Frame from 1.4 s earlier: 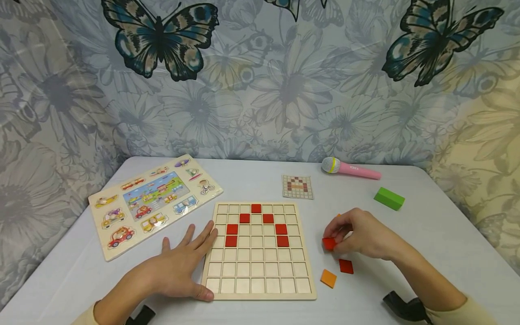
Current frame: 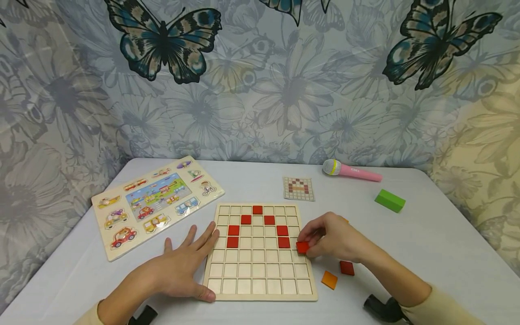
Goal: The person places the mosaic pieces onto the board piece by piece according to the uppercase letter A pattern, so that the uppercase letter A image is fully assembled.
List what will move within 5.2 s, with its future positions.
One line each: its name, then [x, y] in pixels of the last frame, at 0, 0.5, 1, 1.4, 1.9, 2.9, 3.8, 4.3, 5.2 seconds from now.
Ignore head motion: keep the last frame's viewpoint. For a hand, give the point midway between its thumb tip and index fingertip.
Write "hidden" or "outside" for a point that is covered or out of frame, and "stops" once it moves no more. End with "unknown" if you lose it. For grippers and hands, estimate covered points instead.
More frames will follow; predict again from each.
red square mosaic tile: [302, 247] [296, 250] [292, 250] [289, 252] [286, 254] stops
right hand: [311, 251] [303, 254] [300, 254] [297, 255] [294, 258] [293, 259] [292, 258] [293, 255] [305, 255]

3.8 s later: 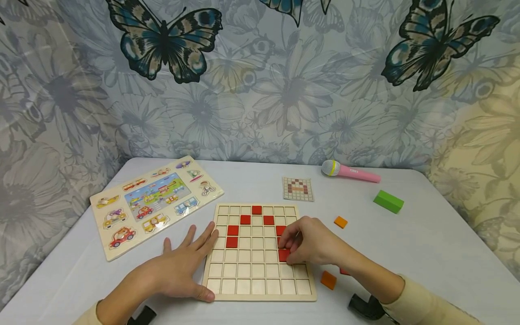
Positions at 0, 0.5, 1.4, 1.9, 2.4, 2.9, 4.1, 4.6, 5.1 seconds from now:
right hand: [292, 258] [293, 255] [305, 255] [323, 258] [343, 266] [352, 270] [354, 272] [354, 272] [349, 269]

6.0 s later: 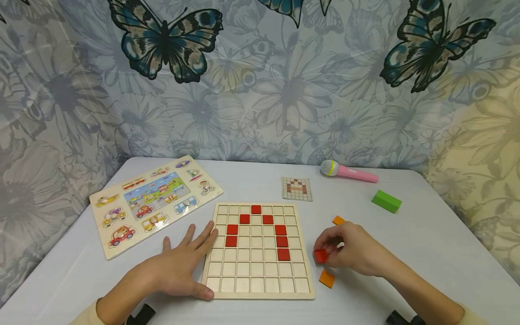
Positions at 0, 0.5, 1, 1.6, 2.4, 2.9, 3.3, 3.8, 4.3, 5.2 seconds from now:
red square mosaic tile: [320, 256] [308, 253] [296, 250] [280, 251] [257, 256] [241, 257] [235, 256] [231, 254] stops
right hand: [329, 259] [315, 257] [305, 254] [290, 255] [266, 259] [249, 261] [242, 259] [238, 258] [238, 259] [253, 248]

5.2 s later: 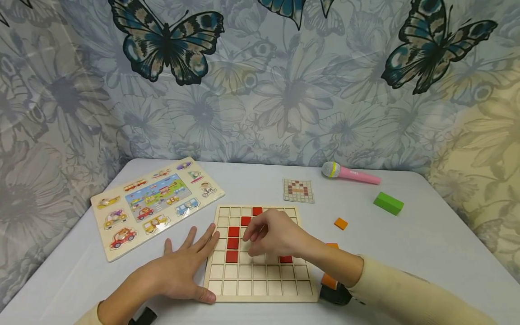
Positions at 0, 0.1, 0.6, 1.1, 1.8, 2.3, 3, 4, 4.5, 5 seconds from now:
right hand: [255, 250] [258, 249] [279, 235] [300, 225] [325, 215] [338, 213] [348, 221] [348, 227] stops

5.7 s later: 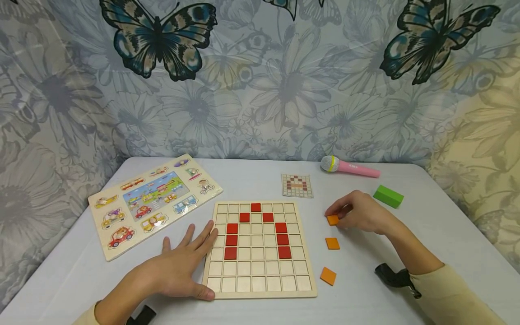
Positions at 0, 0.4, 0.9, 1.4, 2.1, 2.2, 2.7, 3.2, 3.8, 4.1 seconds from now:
orange square mosaic tile: [332, 219] [329, 218] [318, 215] [300, 216] [265, 230] [261, 230] [248, 237] [245, 239] stops
right hand: [340, 222] [334, 220] [325, 217] [306, 218] [274, 234] [269, 236] [255, 240] [251, 244] [251, 244] [257, 241]

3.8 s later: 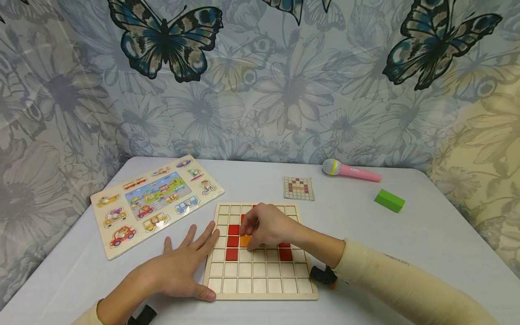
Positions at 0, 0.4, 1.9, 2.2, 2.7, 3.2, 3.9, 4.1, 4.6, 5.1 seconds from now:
orange square mosaic tile: [334, 247] [334, 247] [334, 247] [334, 247] [334, 247] [333, 246] [332, 245] [330, 243] [325, 238] [314, 235]
right hand: [252, 245] [259, 242] [320, 237] [333, 240] [343, 246] [344, 250] [341, 247] [340, 246] [334, 242] [321, 239]

